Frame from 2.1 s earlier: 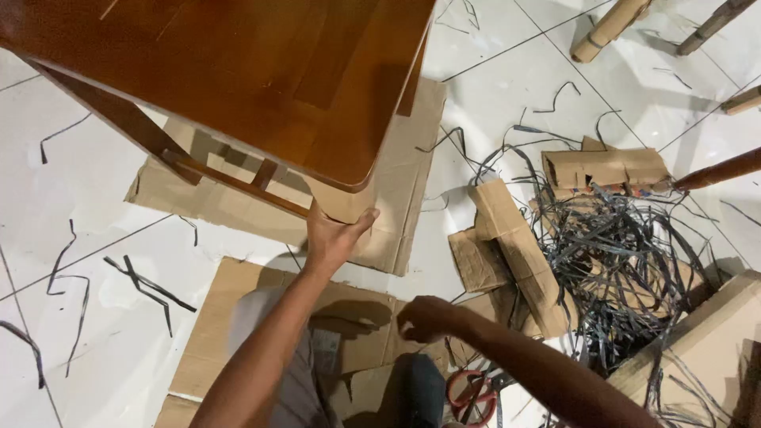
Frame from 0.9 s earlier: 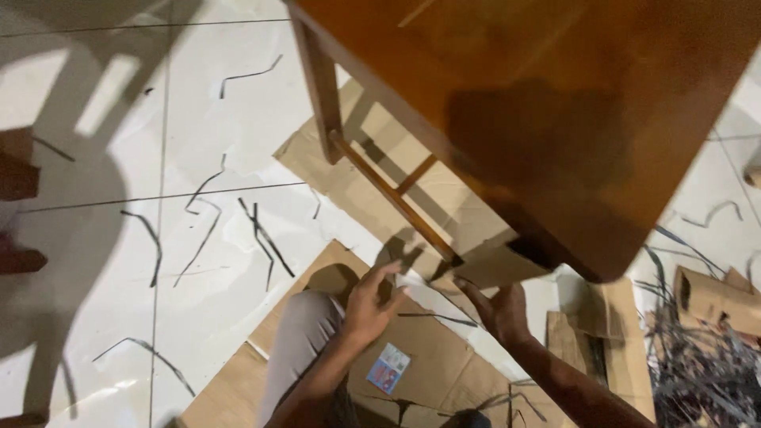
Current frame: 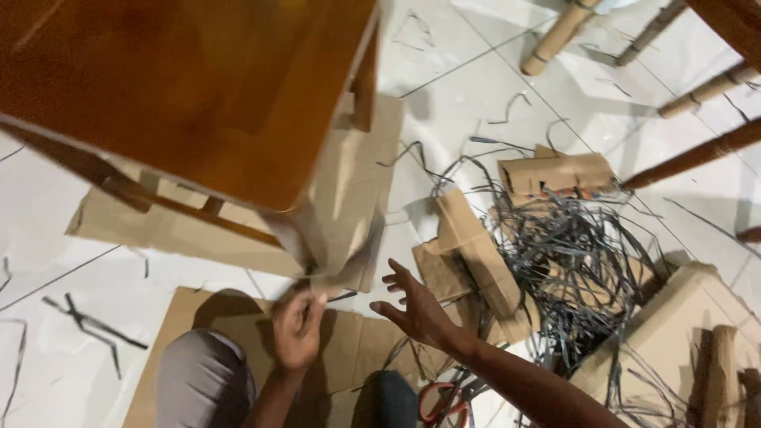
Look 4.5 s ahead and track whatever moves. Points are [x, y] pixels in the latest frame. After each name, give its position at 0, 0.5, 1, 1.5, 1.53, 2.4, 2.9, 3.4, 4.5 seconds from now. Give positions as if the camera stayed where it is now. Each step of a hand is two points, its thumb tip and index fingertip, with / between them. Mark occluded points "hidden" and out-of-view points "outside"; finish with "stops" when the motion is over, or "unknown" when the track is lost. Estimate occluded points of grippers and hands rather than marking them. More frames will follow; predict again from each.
tapered brown cardboard piece: [304, 238] [304, 238] [304, 238] [304, 238] [304, 238] [304, 238] [304, 238] [301, 254] [297, 228]
short black plastic strap: [417, 150] [417, 150] [423, 152] [434, 163] [434, 160] [368, 289] [335, 243] [331, 223] hidden
left hand: [321, 298]/[322, 303] [308, 289]/[297, 278] [345, 338]/[334, 325] [369, 321]/[369, 316] [371, 319]/[371, 314] [376, 306]/[380, 321] [308, 290]/[294, 274] [294, 268]/[301, 275] [335, 228]/[267, 193]
right hand: [375, 307]/[390, 260] [430, 265]/[434, 244] [437, 190]/[437, 188] [441, 201]/[438, 195] [441, 204]/[437, 199] [383, 299]/[371, 285] [381, 220]/[365, 214] [322, 256]/[325, 228] [320, 256]/[323, 215]

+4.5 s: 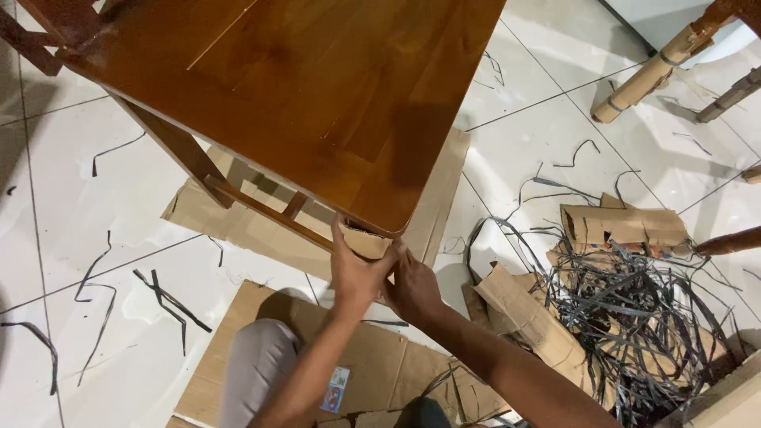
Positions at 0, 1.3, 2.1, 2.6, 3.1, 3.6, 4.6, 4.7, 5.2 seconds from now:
short black plastic strap: hidden hidden [348, 246] [348, 248] [366, 252] [370, 250] [387, 264] [387, 264] [374, 257]
left hand: [403, 249]/[344, 207] [392, 232]/[385, 204] [338, 237]/[345, 239] [349, 259]/[355, 261] [364, 261]/[368, 261] [369, 259]/[374, 263] [383, 262]/[375, 270] [382, 265]/[375, 270] [390, 278]/[382, 275]
right hand: [381, 272]/[391, 234] [353, 254]/[366, 232] [354, 252]/[367, 230] [363, 252]/[392, 229] [383, 269]/[395, 263] [389, 271]/[393, 285] [408, 286]/[398, 284] [394, 268]/[389, 266] [379, 259]/[386, 266]

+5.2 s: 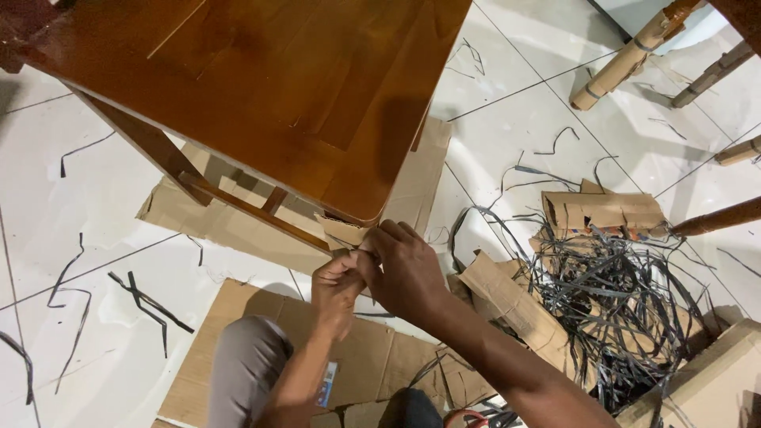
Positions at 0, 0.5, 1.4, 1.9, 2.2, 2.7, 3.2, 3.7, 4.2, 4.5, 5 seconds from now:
short black plastic strap: [354, 250] [369, 253] [363, 251] [358, 250] [356, 249] [354, 249] [352, 245] [354, 242] [355, 251] [355, 251] [364, 246]
left hand: [374, 271]/[366, 268] [372, 266]/[366, 256] [363, 261]/[363, 254] [355, 264]/[355, 267] [358, 264]/[360, 271] [359, 268]/[363, 270] [345, 248]/[350, 249] [349, 251]/[351, 253] [360, 262]/[361, 254] [359, 258]/[360, 258] [348, 250]/[357, 261]
right hand: [361, 252]/[369, 259] [381, 253]/[374, 257] [394, 269]/[378, 261] [390, 266]/[369, 251] [376, 256]/[367, 253] [385, 253]/[364, 248] [368, 252]/[367, 252] [368, 249]/[366, 249] [364, 252]/[363, 253] [363, 252]/[364, 255] [381, 243]/[378, 250]

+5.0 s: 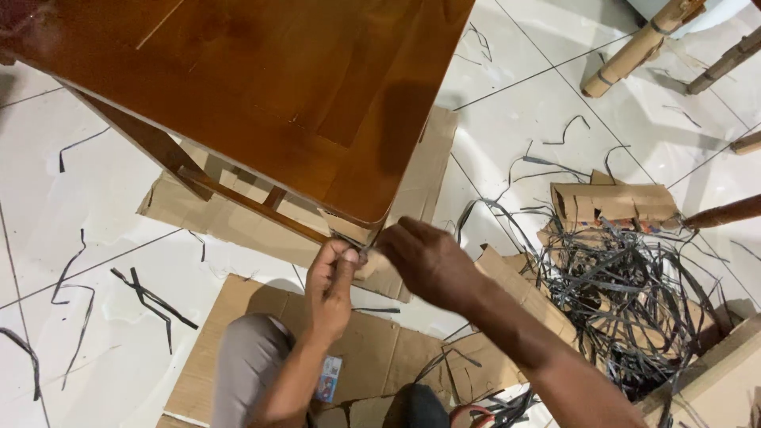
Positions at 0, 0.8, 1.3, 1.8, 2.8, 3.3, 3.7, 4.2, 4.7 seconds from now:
left hand: [350, 251]/[359, 262] [353, 260]/[361, 275] [343, 257]/[352, 262] [342, 252]/[351, 267] [363, 265]/[366, 277] [355, 249]/[364, 244] [360, 251]/[362, 249] stops
right hand: [385, 244]/[382, 252] [384, 257]/[382, 261] [396, 249]/[391, 258] [399, 254]/[382, 260] [367, 266]/[356, 260] [374, 253]/[368, 256] [369, 256]/[371, 258] [373, 256]/[386, 256] [372, 258]/[371, 254]

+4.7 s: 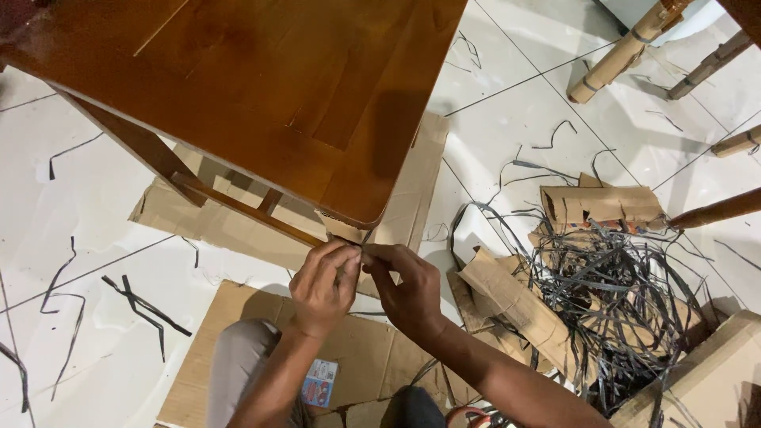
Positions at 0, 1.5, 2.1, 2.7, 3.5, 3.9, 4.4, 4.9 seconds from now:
tapered brown cardboard piece: [345, 232] [345, 232] [345, 232] [345, 232] [345, 232] [348, 247] [340, 214] [346, 219]
short black plastic strap: [359, 247] [365, 251] [365, 250] [367, 252] [362, 222] stops
left hand: [352, 253]/[356, 250] [348, 251]/[349, 249] [342, 254]/[346, 246] [361, 253]/[367, 262] [362, 270]/[319, 233] [377, 248]/[341, 221] [366, 229]/[343, 201] [373, 255]/[322, 231]
right hand: [367, 258]/[366, 254] [383, 259]/[379, 258] [383, 276]/[380, 281] [373, 284]/[373, 287] [361, 292]/[380, 241] [358, 274]/[359, 257] [354, 247]/[351, 231] [407, 310]/[410, 294]

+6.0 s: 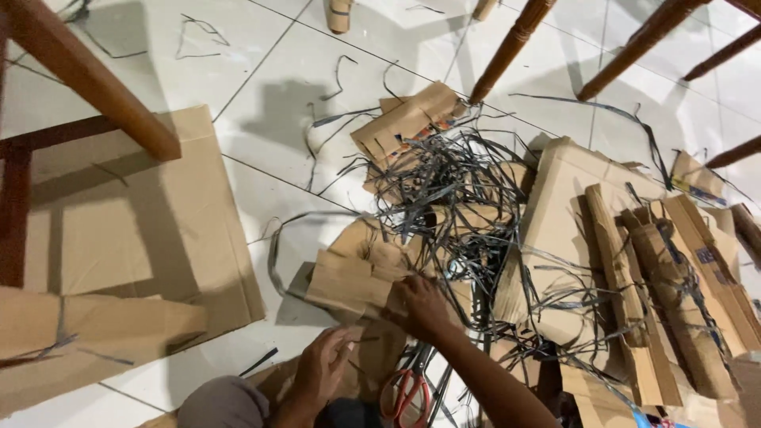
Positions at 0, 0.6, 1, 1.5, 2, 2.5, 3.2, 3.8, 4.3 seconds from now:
long folded cardboard piece: [383, 291] [384, 297] [384, 297] [384, 297] [385, 300] [395, 280] [391, 270] [404, 277] [404, 277]
thin black plastic strap: hidden [421, 255] [373, 271] [329, 314] [303, 319] [358, 302] [357, 304] [314, 306] [278, 350]
left hand: [350, 341]/[351, 330] [361, 335]/[362, 318] [366, 330]/[367, 314] [321, 314]/[326, 315] [308, 321]/[316, 326] [370, 312]/[372, 314] [351, 316]/[341, 301] [278, 303]/[278, 288] [292, 347]/[296, 360]
right hand: [382, 314]/[393, 281] [425, 262]/[425, 255] [381, 298]/[373, 291] [362, 323]/[361, 320] [380, 289]/[380, 290] [395, 256]/[393, 252] [377, 216]/[370, 222] [351, 299]/[346, 303] [277, 354]/[269, 349]

